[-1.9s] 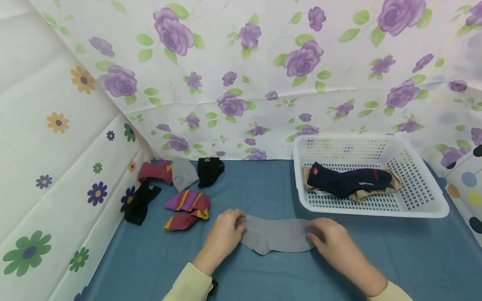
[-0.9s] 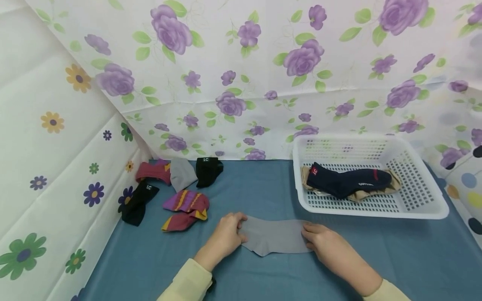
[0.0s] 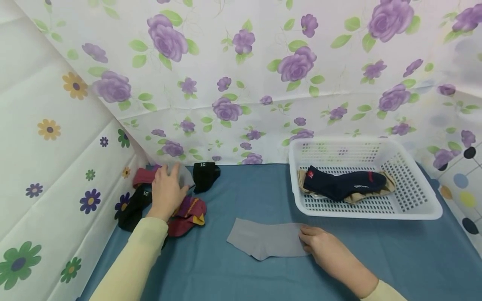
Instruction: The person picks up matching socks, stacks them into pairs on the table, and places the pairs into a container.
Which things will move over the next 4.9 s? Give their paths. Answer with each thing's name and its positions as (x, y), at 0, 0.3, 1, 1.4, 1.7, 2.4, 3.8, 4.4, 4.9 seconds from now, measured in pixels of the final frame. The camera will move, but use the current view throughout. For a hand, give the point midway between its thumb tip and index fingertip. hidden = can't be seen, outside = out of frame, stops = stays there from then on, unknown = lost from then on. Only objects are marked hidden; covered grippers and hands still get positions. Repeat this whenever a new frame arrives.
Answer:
gray sock: (182, 175) (182, 174) (183, 176) (182, 172) (195, 172) (262, 199) (274, 215) (269, 219) (267, 213)
left hand: (183, 173) (185, 175) (181, 183) (181, 177) (194, 172) (252, 207) (276, 210) (265, 200) (242, 194)
right hand: (297, 240) (297, 240) (297, 240) (297, 240) (294, 240) (279, 221) (276, 225) (280, 234) (292, 226)

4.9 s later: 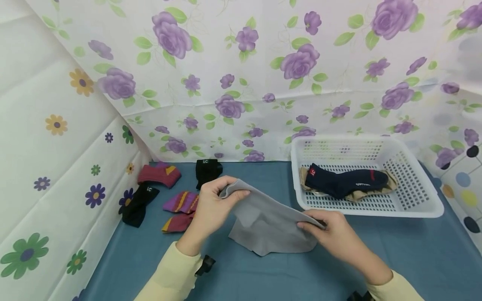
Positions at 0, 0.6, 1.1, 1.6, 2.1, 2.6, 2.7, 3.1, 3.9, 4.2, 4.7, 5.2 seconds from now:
gray sock: (269, 208) (271, 213) (271, 218) (273, 220) (274, 225) (275, 235) stops
left hand: (244, 189) (230, 191) (229, 201) (232, 207) (236, 213) (242, 224) (242, 224) (241, 224) (240, 223) (239, 224) (237, 219) (252, 235)
right hand: (293, 222) (310, 212) (312, 216) (315, 215) (318, 219) (308, 231) (306, 231) (304, 226) (298, 229) (300, 230) (298, 229) (293, 234)

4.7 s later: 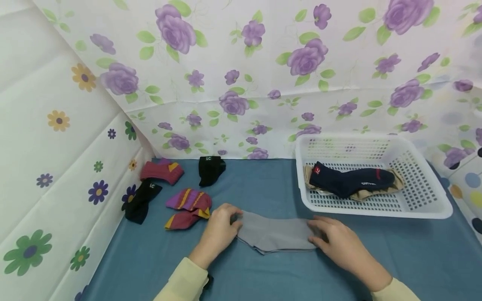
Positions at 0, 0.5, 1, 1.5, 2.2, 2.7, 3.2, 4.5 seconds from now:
left hand: (241, 217) (255, 233) (252, 234) (250, 225) (238, 216) (240, 220) stops

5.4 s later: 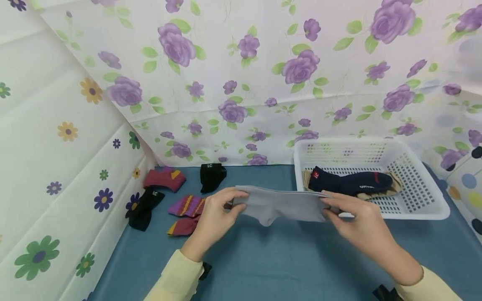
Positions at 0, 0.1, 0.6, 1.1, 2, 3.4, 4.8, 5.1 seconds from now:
gray sock: (281, 205) (284, 201) (310, 182) (339, 174) (353, 178) stops
left hand: (245, 200) (247, 196) (269, 180) (298, 172) (319, 174) (316, 177) (279, 194) (263, 218)
right hand: (317, 207) (321, 202) (347, 178) (374, 164) (379, 167) (366, 180) (327, 201) (310, 233)

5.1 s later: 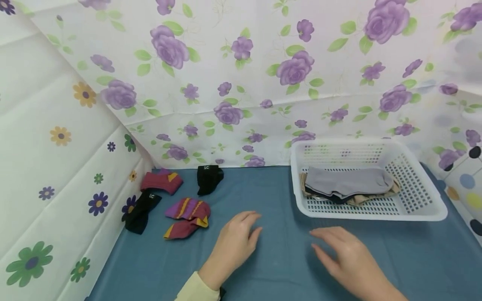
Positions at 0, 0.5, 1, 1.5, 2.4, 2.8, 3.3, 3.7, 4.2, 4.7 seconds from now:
maroon sock with purple and yellow stripes: (189, 217) (189, 217) (190, 210) (204, 215) (278, 225) (285, 228) (284, 233) (284, 230) (277, 231) (281, 233)
left hand: (259, 220) (234, 224) (206, 210) (216, 220) (277, 226) (282, 230) (277, 216) (266, 212) (251, 214) (240, 220)
right hand: (306, 236) (300, 241) (293, 243) (291, 245) (277, 228) (278, 228) (280, 223) (282, 226) (293, 228) (310, 237)

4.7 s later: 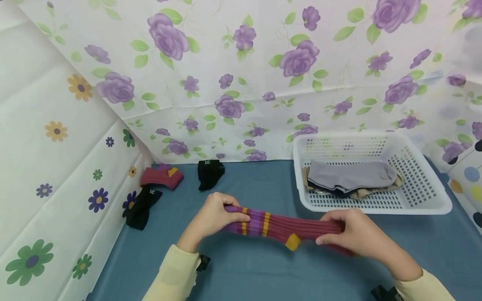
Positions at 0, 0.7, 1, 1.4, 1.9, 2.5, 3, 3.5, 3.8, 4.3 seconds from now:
maroon sock with purple and yellow stripes: (285, 228) (283, 225) (283, 229) (283, 240) stops
left hand: (243, 215) (229, 204) (229, 210) (230, 219) (229, 222) (236, 221) (243, 233) (242, 233) (242, 233) (224, 204)
right hand: (313, 232) (324, 224) (326, 219) (321, 224) (318, 230) (317, 233) (312, 237) stops

